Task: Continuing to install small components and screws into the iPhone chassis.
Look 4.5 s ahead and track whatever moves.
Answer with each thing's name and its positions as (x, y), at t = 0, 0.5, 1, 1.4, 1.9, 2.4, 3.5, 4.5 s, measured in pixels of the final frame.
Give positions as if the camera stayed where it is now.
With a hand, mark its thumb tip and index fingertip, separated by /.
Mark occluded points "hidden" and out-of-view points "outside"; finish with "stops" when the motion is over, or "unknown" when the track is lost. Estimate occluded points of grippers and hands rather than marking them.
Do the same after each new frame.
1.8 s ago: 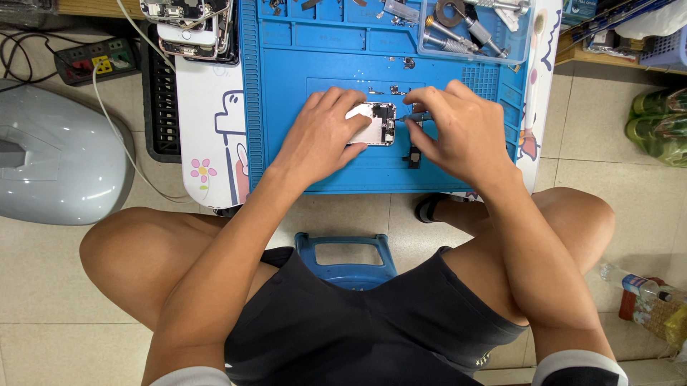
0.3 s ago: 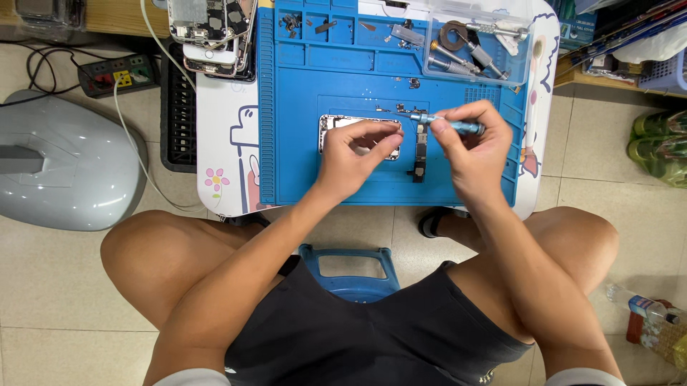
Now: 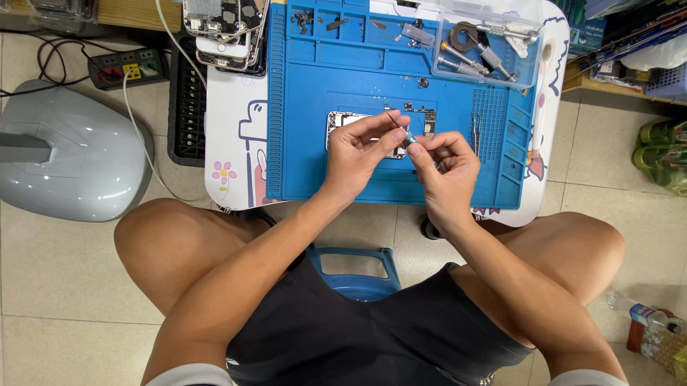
blue precision screwdriver: (414, 144) (413, 152) (455, 143) (491, 128) (468, 122) hidden (510, 102) (507, 112)
curved metal tweezers: (476, 134) (476, 134) (476, 134) (476, 134) (476, 134) (476, 134) (476, 134) (490, 132)
left hand: (406, 134)/(400, 108) (411, 137)/(401, 107) (398, 123)/(393, 101) (382, 138)/(385, 126) (381, 144)/(383, 131) (381, 144)/(385, 131) (384, 142)/(384, 130) (379, 146)/(383, 130)
right hand: (412, 144)/(427, 148) (411, 151)/(426, 154) (441, 132)/(450, 125) (488, 128)/(487, 123) (467, 124)/(466, 116) (468, 124)/(459, 118) (507, 100)/(511, 98) (473, 135)/(484, 141)

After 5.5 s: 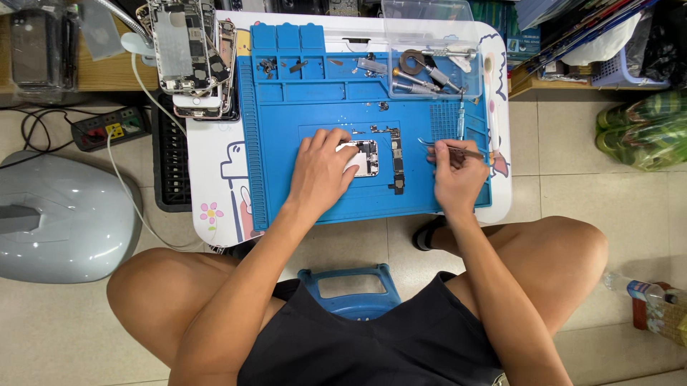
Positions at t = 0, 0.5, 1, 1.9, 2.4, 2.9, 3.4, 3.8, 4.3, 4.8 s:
curved metal tweezers: (455, 149) (444, 145) (445, 142) (381, 204) (381, 201) (381, 202) (382, 203) (378, 204) (376, 204) (444, 154)
right hand: (440, 141)/(439, 144) (435, 135)/(433, 136) (435, 133)/(432, 136) (374, 202)/(373, 200) (370, 199)/(369, 197) (369, 199)/(367, 197) (370, 201)/(367, 198) (370, 205)/(370, 202) (370, 205)/(371, 203) (432, 152)/(435, 149)

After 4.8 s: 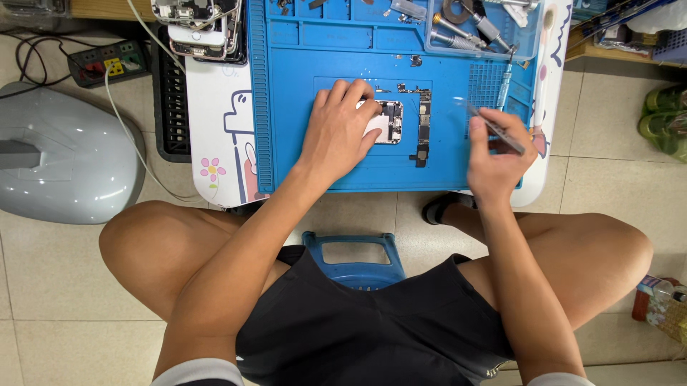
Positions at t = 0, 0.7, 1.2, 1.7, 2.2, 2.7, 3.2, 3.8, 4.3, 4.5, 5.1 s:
blue precision screwdriver: (505, 90) (505, 90) (522, 86) (445, 115) (426, 121) (421, 121) (422, 121) (419, 124) (405, 123) (408, 123) (418, 124)
curved metal tweezers: (494, 127) (470, 94) stops
left hand: (375, 131)/(374, 115) (379, 132)/(381, 111) (389, 143)/(386, 124) stops
right hand: (466, 121)/(470, 118) (476, 113)/(485, 101) (513, 95)/(521, 97) (437, 108)/(441, 112) (416, 115)/(423, 118) (415, 115)/(420, 118) (414, 115)/(420, 117) (413, 119)/(411, 104) (408, 122)/(392, 109) (411, 111)/(411, 106) (413, 119)/(408, 104)

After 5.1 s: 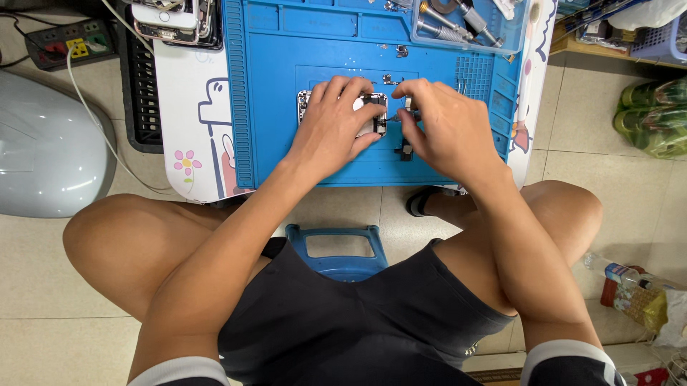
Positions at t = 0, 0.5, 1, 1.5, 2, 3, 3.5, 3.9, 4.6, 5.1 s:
blue precision screwdriver: (408, 117) (413, 116) (416, 116) (414, 119) (443, 122) (462, 112) hidden hidden (510, 89) (501, 67)
right hand: (403, 111)/(397, 96) (403, 106)/(406, 96) (403, 118)/(402, 102) (405, 125)/(406, 117) (428, 116)/(428, 117) (455, 110)/(454, 101) (453, 112)/(443, 100) (455, 113)/(443, 101) (506, 91)/(510, 81) (498, 70)/(509, 61)

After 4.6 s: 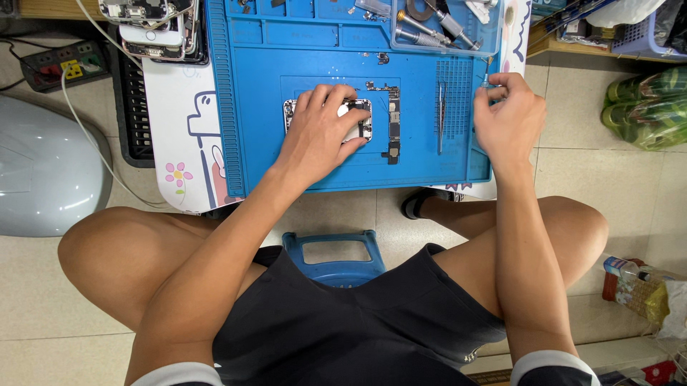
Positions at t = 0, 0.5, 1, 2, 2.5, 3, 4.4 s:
blue precision screwdriver: (488, 90) (476, 70) (473, 83) stops
curved metal tweezers: (440, 117) (440, 117) (459, 102) (472, 121) (459, 119) (450, 141) (386, 171)
right hand: (485, 92)/(489, 83) (476, 73)/(486, 64) (447, 104)/(453, 109) (442, 103)/(443, 106) (439, 103)/(439, 105) (420, 120)/(423, 122) (385, 160)/(387, 157)

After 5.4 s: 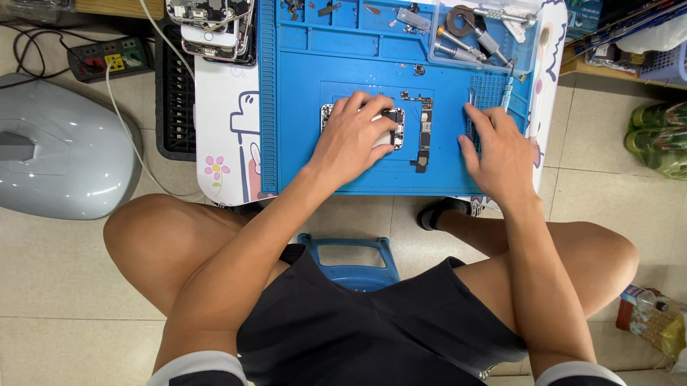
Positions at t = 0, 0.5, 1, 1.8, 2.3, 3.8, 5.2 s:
blue precision screwdriver: (507, 98) (508, 97) (490, 91) (435, 117) (427, 121) (423, 117) (428, 122)
curved metal tweezers: (470, 120) (485, 102) stops
right hand: (466, 137)/(468, 108) (501, 106)/(514, 108) (488, 89)/(488, 84) (426, 113)/(430, 116) (417, 115)/(427, 99) (418, 109)/(417, 103) (422, 115)/(422, 107)

